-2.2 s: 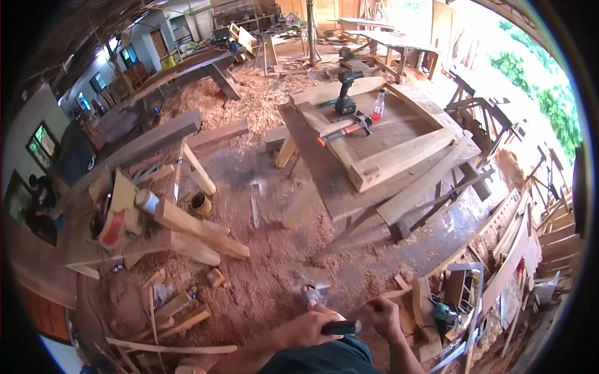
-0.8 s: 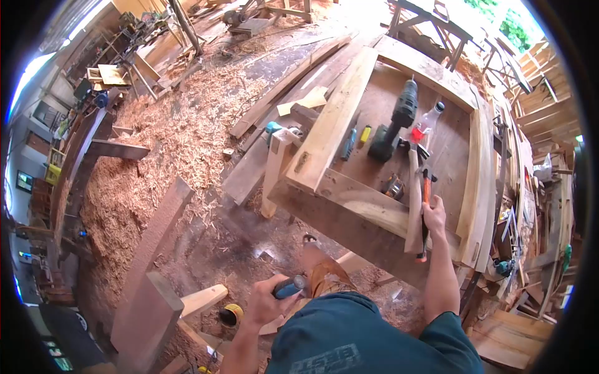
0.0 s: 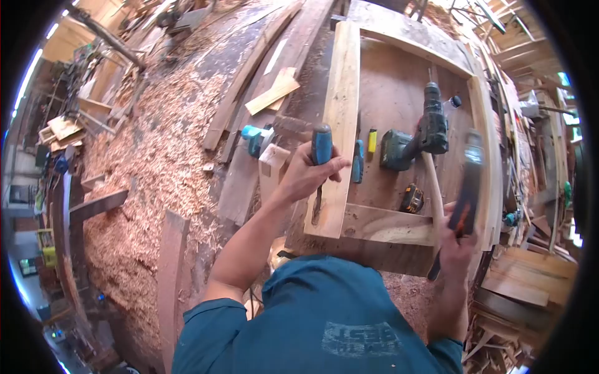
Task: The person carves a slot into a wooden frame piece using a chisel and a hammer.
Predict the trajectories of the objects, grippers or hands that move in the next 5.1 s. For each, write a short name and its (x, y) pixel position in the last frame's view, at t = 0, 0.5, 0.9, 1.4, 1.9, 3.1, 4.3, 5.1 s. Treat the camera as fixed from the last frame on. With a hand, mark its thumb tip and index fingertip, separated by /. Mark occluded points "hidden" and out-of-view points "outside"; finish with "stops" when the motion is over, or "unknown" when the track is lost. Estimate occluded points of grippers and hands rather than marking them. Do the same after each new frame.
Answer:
blue-and-black handled chisel: (321, 157) (321, 148) (325, 147) (331, 144) (331, 143) (328, 147) (325, 148) (323, 145)
claw hammer with orange-and-black handle: (461, 215) (419, 152) (405, 132) (379, 124) (390, 94) (376, 195) (388, 164) (370, 117)
left hand: (344, 162)/(339, 159) (340, 152)/(332, 149) (344, 147)/(338, 146) (348, 144)/(344, 139) (346, 143)/(341, 140) (342, 119)/(323, 103) (347, 126)/(340, 124) (343, 115)/(333, 120)
right hand: (446, 223)/(451, 209) (410, 169)/(412, 162) (399, 145)/(404, 131) (391, 138)/(389, 131) (392, 104)/(392, 97) (372, 190)/(381, 192) (388, 176)/(393, 171) (371, 112)/(374, 109)

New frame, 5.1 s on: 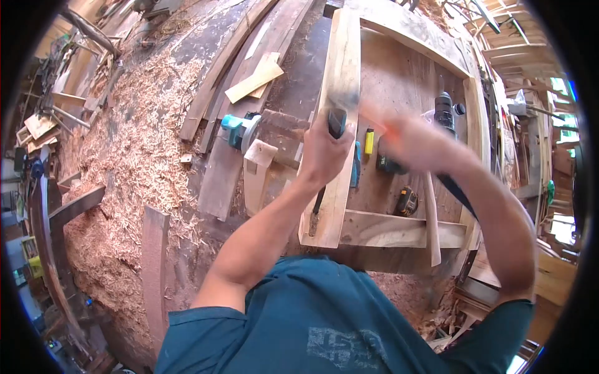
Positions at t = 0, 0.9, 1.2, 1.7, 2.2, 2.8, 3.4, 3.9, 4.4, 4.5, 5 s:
blue-and-black handled chisel: (328, 157) (327, 158) (322, 161) (322, 240) (326, 295) (323, 300) (315, 294) (315, 290) (313, 276) (313, 273) (306, 257)
claw hammer with orange-and-black handle: (398, 142) (393, 158) (395, 190) (386, 250) (379, 306) (368, 341) (341, 367) (339, 336) (320, 323) (320, 322) (307, 294)
left hand: (353, 124)/(341, 128) (346, 128)/(335, 112) (336, 121)/(325, 113) (342, 243)/(337, 226) (346, 321)/(339, 312) (346, 309)/(339, 307) (339, 299)/(327, 299) (335, 302)/(329, 297) (317, 302)/(329, 299) (317, 301)/(331, 299) (295, 277)/(305, 276)
right hand: (388, 126)/(390, 122) (378, 162)/(385, 157) (379, 192)/(388, 191) (377, 255)/(381, 252) (370, 304)/(374, 301) (357, 335)/(363, 339) (334, 343)/(341, 351) (329, 328)/(331, 328) (300, 326)/(315, 321) (300, 328)/(313, 325) (297, 296)/(304, 292)

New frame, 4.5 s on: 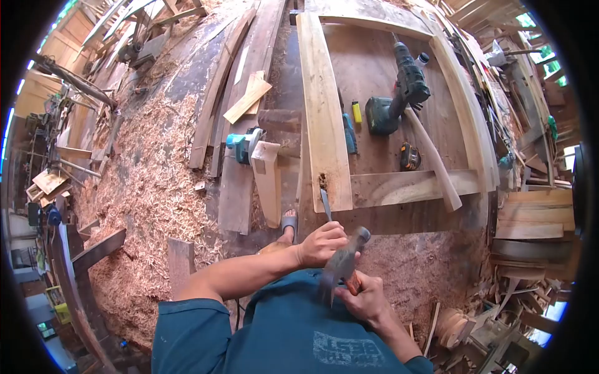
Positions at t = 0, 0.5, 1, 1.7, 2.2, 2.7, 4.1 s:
blue-and-black handled chisel: (332, 229) (328, 233) (299, 176) (340, 237) (338, 226) (332, 225) (342, 247)
claw hammer with orange-and-black handle: (351, 280) (337, 269) (375, 269) (371, 289) (372, 317) (358, 291) (379, 317)
left hand: (344, 259)/(356, 251) (321, 257)/(331, 253) (323, 180)/(323, 167) (359, 258)/(366, 253) (364, 245)/(359, 234) (360, 240)/(348, 226) (368, 266)/(356, 258)
right hand: (331, 289)/(345, 286) (327, 272)/(333, 268) (365, 268)/(370, 275) (357, 284)/(361, 281) (352, 292)/(361, 301) (350, 291)/(355, 296) (354, 303)/(357, 318)

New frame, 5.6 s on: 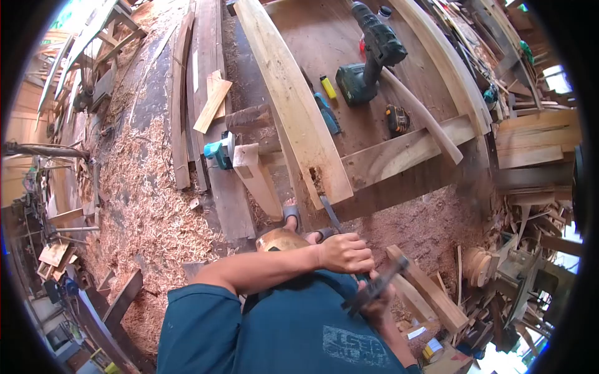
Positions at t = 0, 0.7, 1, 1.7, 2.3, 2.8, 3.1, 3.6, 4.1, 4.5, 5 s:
blue-and-black handled chisel: (344, 239) (350, 246) (343, 247) (347, 240) (357, 250) (351, 240) (347, 242) (346, 237) (380, 254) (372, 242) (367, 234)
claw hammer with orange-and-black handle: (374, 294) (413, 306) (394, 312) (377, 280) (402, 295) (370, 298) (375, 283) (366, 276) (400, 303) (403, 294) (396, 286)
left hand: (364, 264)/(365, 260) (382, 257)/(367, 254) (371, 258)/(357, 254) (364, 262)/(372, 257) (382, 267)/(374, 260) (374, 262)/(360, 249) (368, 260)/(361, 252) (362, 264)/(369, 259) (270, 167)/(266, 163) (318, 194)/(331, 192) (310, 193)/(327, 190)
right hand: (358, 285)/(366, 281) (381, 298)/(391, 291) (375, 290)/(381, 297) (363, 274)/(368, 263) (382, 293)/(387, 289) (363, 288)/(365, 298) (358, 278)/(372, 265) (366, 261)/(368, 255) (401, 291)/(403, 285) (395, 283)/(407, 275) (388, 277)/(398, 270)

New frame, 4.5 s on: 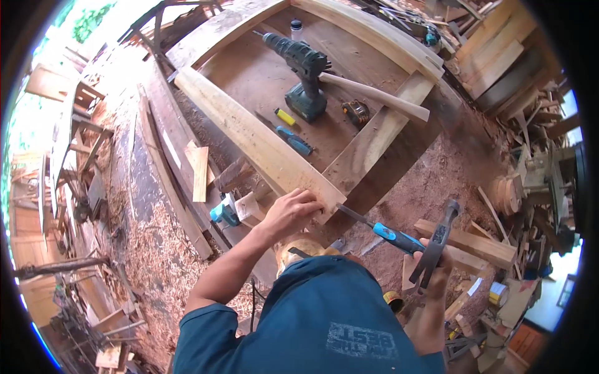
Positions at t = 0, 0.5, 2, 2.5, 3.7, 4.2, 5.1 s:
blue-and-black handled chisel: (379, 230) (371, 226) (356, 188) (364, 178) (356, 244) (358, 247) (348, 236)
claw hammer with orange-and-black handle: (429, 262) (417, 258) (445, 178) (413, 171) (419, 307) (403, 291) (386, 268)
left hand: (314, 213)/(324, 206) (308, 215)/(320, 206) (372, 179)/(361, 181) (373, 179)/(368, 169) (360, 250)/(362, 242) (368, 255)/(370, 245) (366, 250)/(369, 243)
right hand: (416, 256)/(425, 243) (406, 254)/(412, 244) (423, 178)/(430, 182) (399, 165)/(398, 160) (402, 284)/(399, 295) (384, 288)/(391, 279) (379, 256)/(379, 252)

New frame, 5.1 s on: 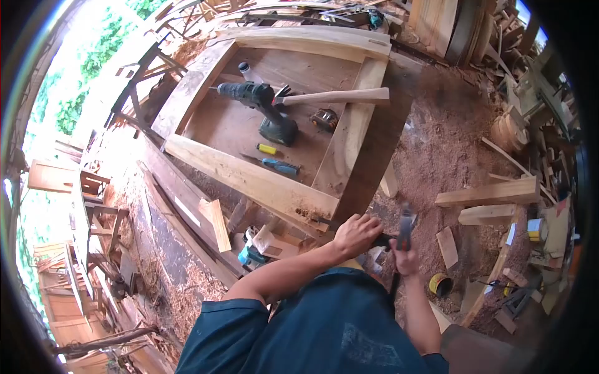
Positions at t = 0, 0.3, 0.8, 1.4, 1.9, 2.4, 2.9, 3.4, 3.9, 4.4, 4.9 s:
blue-and-black handled chisel: (354, 233) (361, 239) (360, 239) (355, 237) (365, 238) (339, 231) (345, 236) (356, 235) (344, 234) (349, 236) (360, 240)
claw hammer with orange-and-black handle: (402, 251) (426, 265) (400, 266) (398, 246) (425, 248) (393, 250) (388, 246) (407, 259) (399, 252) (396, 245) (402, 259)
left hand: (375, 240)/(375, 232) (377, 247)/(374, 237) (372, 244)/(369, 237) (373, 243)/(373, 236) (384, 243)/(376, 236) (357, 234)/(351, 226) (363, 235)/(353, 230) (376, 241)/(372, 236) (364, 237)/(353, 231) (367, 236)/(357, 230) (373, 242)/(371, 239)
right hand: (391, 241)/(391, 237) (404, 263)/(414, 259) (398, 263)/(403, 274) (388, 242)/(393, 240) (410, 252)/(409, 243) (380, 255)/(390, 256) (378, 254)/(381, 244) (396, 248)/(400, 241) (383, 253)/(397, 255) (369, 248)/(378, 233) (391, 249)/(393, 244)

